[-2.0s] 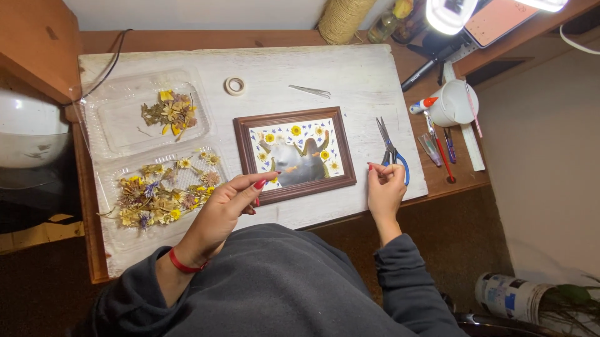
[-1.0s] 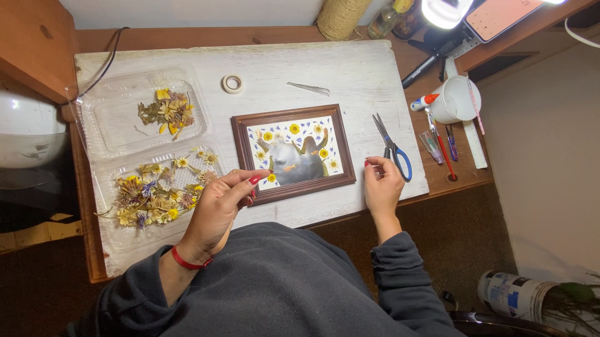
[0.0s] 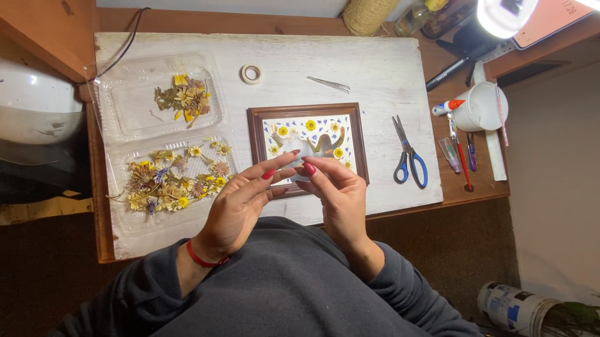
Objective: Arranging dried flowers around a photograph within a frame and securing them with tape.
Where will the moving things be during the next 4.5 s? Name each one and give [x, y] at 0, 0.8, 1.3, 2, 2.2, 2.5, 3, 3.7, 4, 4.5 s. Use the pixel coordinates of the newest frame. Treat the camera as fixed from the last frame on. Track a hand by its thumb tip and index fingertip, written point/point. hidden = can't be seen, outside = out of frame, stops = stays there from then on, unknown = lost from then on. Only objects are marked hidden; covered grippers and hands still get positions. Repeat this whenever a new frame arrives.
left hand: [267, 174]/[292, 158] [274, 179]/[296, 159] [273, 178]/[295, 157] [275, 181]/[296, 159] [276, 181]/[296, 160] [276, 181]/[296, 160] [277, 183]/[296, 160] [266, 176]/[289, 155] stops
right hand: [314, 171]/[307, 158] [309, 169]/[301, 159] [306, 176]/[301, 166] [307, 169]/[303, 160] [305, 169]/[302, 163] [301, 174]/[301, 165] [297, 175]/[299, 167] [298, 183]/[299, 162] [306, 175]/[301, 155] [306, 175]/[300, 157]

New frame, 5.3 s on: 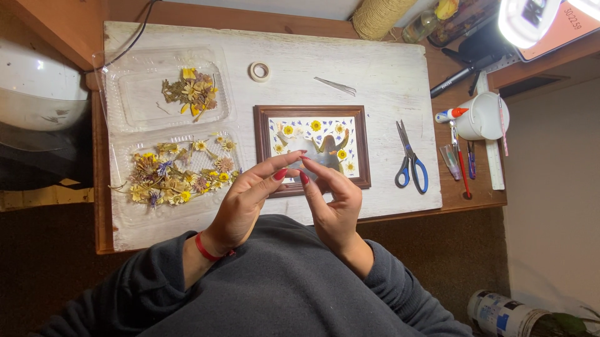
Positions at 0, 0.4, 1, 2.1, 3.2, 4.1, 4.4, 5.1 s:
metal tweezers: [337, 86] [337, 86] [337, 86] [336, 62] [323, 138] [326, 150] [327, 151] [362, 160]
small piece of tape: [302, 156] [299, 157] [291, 151] [275, 147] [285, 156] [287, 156] [288, 157] hidden
left hand: [279, 175]/[300, 154] [278, 176]/[300, 156] [266, 164]/[289, 151] [258, 158]/[270, 150] [269, 168]/[281, 156] [270, 168]/[282, 157] [272, 166]/[285, 154] [320, 150]/[322, 144]
right hand: [304, 180]/[306, 159] [299, 181]/[303, 160] [324, 145]/[324, 143] [342, 82]/[343, 79] [303, 156]/[302, 145] [299, 160]/[303, 153] [300, 160]/[306, 153] [342, 160]/[351, 161]

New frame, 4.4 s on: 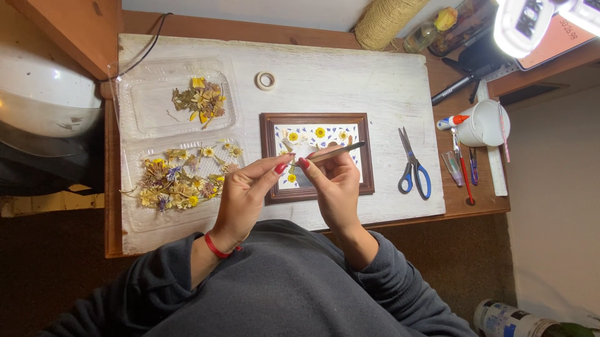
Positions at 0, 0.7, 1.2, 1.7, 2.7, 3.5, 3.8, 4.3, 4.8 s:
metal tweezers: [331, 154] [365, 164] [364, 159] [362, 152] [357, 150] [359, 149] [358, 148] [377, 152] [394, 152]
small piece of tape: [293, 160] hidden hidden [333, 151] [333, 151] hidden hidden hidden hidden
left hand: [278, 168]/[290, 157] [323, 153]/[325, 148] [329, 152]/[336, 145] [328, 153]/[332, 148] [328, 150]/[332, 147] [320, 159]/[338, 143] [317, 158]/[336, 143] [322, 162]/[340, 138] [328, 168]/[344, 144]
right hand: [305, 163]/[311, 156] [346, 164]/[354, 165] [344, 160]/[353, 162] [341, 156]/[349, 157] [339, 153]/[345, 154] [339, 151]/[346, 152] [341, 152]/[346, 150] [357, 156]/[362, 157] [374, 153]/[378, 153]

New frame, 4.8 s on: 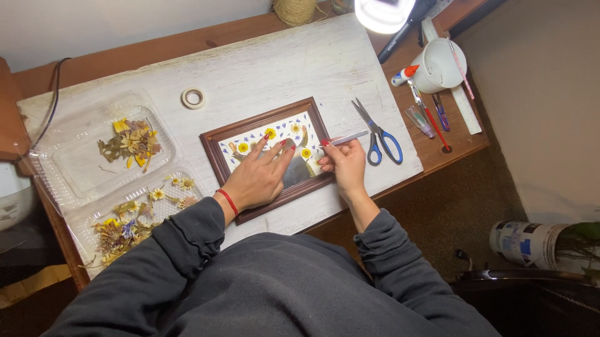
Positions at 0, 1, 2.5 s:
metal tweezers: [344, 139] [342, 107] [334, 96]
left hand: [283, 177]/[290, 148] [193, 116]/[197, 110] [192, 111]/[196, 104]
right hand: [327, 144]/[332, 142] [346, 125]/[347, 120] [330, 106]/[331, 105]

